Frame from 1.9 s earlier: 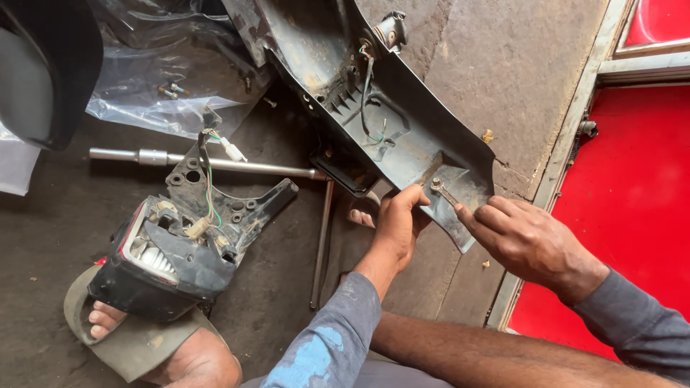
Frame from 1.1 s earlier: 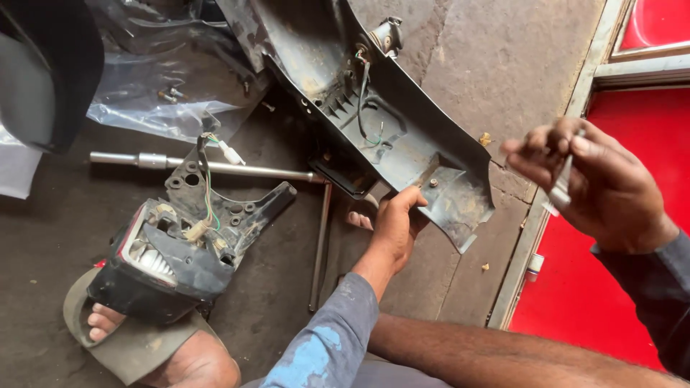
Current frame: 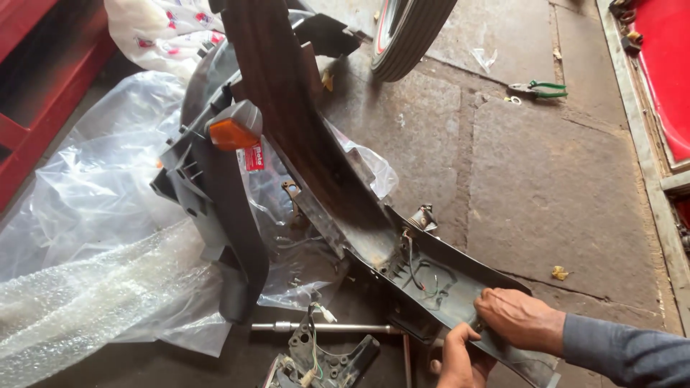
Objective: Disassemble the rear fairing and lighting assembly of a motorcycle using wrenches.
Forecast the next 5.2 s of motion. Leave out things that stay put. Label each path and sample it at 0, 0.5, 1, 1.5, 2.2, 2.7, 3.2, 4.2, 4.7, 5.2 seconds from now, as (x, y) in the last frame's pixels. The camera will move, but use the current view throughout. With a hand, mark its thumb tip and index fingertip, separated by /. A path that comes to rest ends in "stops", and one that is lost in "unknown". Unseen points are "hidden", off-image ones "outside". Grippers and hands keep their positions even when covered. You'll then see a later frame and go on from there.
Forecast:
small steel wrench: hidden hidden hidden (506, 326) (497, 341) (495, 340) (496, 337) hidden hidden hidden
left hand: (474, 333)/(480, 324) (476, 337)/(485, 325) (480, 339)/(489, 331) (466, 343)/(469, 339) (474, 337)/(480, 333) (480, 340)/(483, 341) (479, 338)/(485, 334) (474, 351)/(486, 347) unknown
right hand: (492, 321)/(490, 315) (498, 332)/(507, 328) (501, 335)/(499, 329) (559, 348)/(527, 324) outside/(508, 352) (536, 380)/(499, 355) (533, 370)/(502, 351) (526, 370)/(512, 355) (556, 352)/(537, 340) (569, 356)/(550, 342)

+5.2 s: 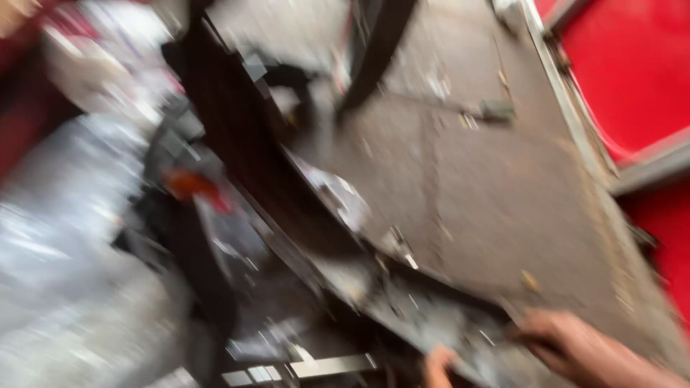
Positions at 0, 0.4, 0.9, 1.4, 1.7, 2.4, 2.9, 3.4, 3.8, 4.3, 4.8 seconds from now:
small steel wrench: hidden (482, 341) (476, 343) (458, 343) (466, 344) (483, 319) (463, 344) (464, 339) (474, 320) (472, 333) (461, 335)
right hand: (533, 352)/(515, 341) (536, 374)/(493, 345) (527, 375)/(483, 346) (485, 380)/(462, 348) (497, 377)/(471, 353) (511, 336)/(494, 323) (498, 376)/(470, 349) (493, 372)/(470, 345) (508, 322)/(480, 314) (514, 349)/(481, 332) (498, 362)/(469, 337)

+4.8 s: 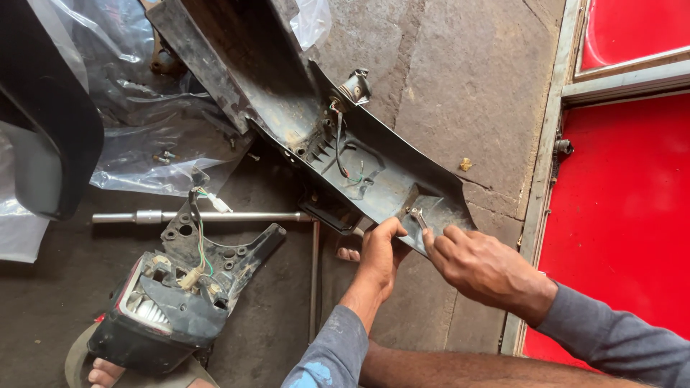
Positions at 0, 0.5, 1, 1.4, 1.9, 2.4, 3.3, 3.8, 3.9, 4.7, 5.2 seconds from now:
small steel wrench: (422, 223) (447, 195) (424, 225) (423, 223) (430, 202) (423, 219) (442, 204) (423, 215) (423, 218) (438, 208) (425, 216)
right hand: (450, 254)/(430, 226) (478, 208)/(459, 197) (459, 256)/(434, 229) (454, 256)/(428, 227) (466, 200)/(448, 191) (459, 253)/(432, 223) (474, 220)/(457, 207) (460, 245)/(428, 221) (458, 248)/(427, 222) (469, 233)/(449, 214) (461, 240)/(432, 226)

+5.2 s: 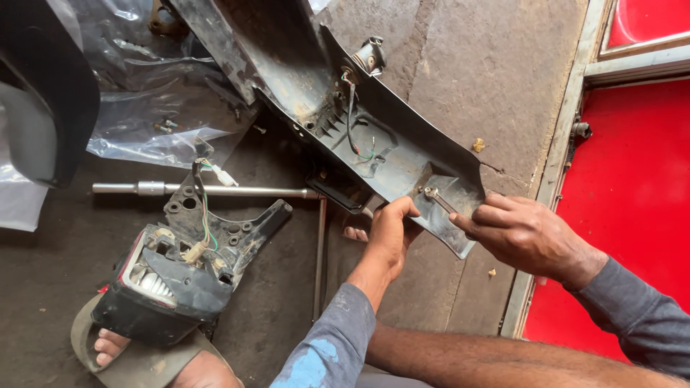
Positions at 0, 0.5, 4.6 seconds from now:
small steel wrench: (444, 205) (465, 162) hidden
right hand: (482, 232)/(451, 216) (505, 170)/(493, 160) (442, 242)/(450, 243)

